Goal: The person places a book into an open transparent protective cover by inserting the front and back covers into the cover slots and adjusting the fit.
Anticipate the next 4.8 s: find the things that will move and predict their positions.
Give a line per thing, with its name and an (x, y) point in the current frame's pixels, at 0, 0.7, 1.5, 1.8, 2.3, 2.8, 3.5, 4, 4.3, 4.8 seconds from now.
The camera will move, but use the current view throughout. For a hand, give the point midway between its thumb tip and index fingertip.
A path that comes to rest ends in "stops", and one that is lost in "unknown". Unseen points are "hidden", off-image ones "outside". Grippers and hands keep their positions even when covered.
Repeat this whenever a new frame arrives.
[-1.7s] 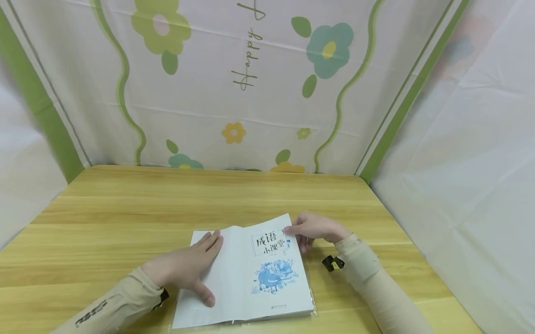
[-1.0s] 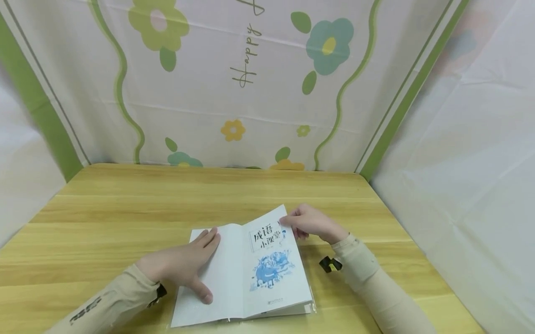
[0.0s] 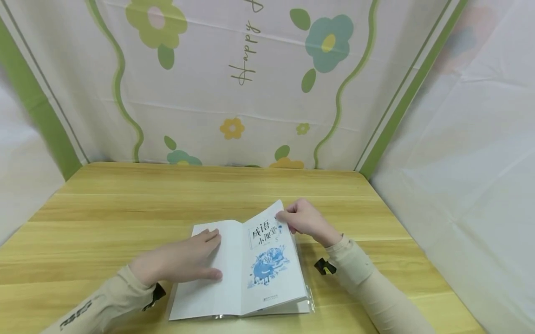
white paperback book: (242, 267) (242, 267) (238, 265) (236, 265) (235, 262) stops
left hand: (220, 257) (281, 246) (277, 243) (263, 241) (230, 234) (205, 230) (193, 239) (187, 247) (185, 250) (182, 261)
right hand: (281, 224) (284, 220) (278, 211) (284, 200) (284, 202) (281, 216) (276, 222) (281, 218) stops

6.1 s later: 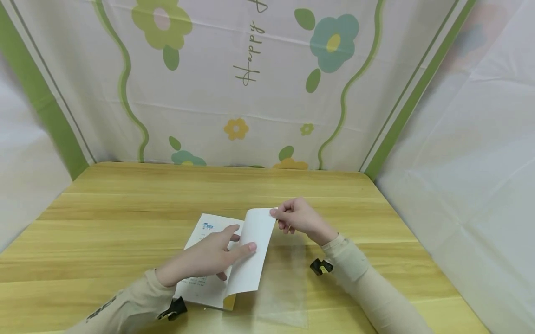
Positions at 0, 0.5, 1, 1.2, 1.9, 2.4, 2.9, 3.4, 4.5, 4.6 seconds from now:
white paperback book: (232, 259) (230, 260) (228, 261) (228, 260) (227, 261) (225, 261) (217, 263) stops
left hand: (245, 237) (250, 248) (248, 248) (246, 245) (247, 241) (247, 246) (244, 250) (246, 255) stops
right hand: (273, 220) (268, 222) (266, 227) (266, 227) (267, 233) (275, 251) (269, 266) stops

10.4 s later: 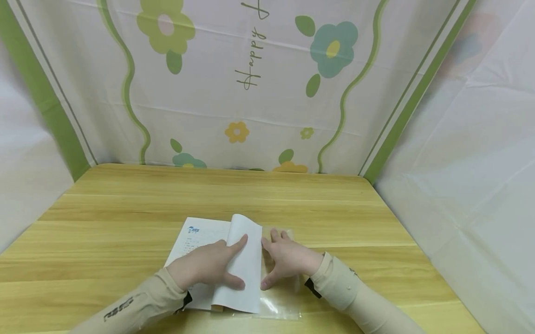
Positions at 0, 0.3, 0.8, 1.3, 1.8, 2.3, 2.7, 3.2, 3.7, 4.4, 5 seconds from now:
left hand: (244, 264) (247, 263) (243, 242) (238, 240) (238, 242) (238, 242) (238, 244) (239, 245) (239, 239) (231, 268) (231, 267)

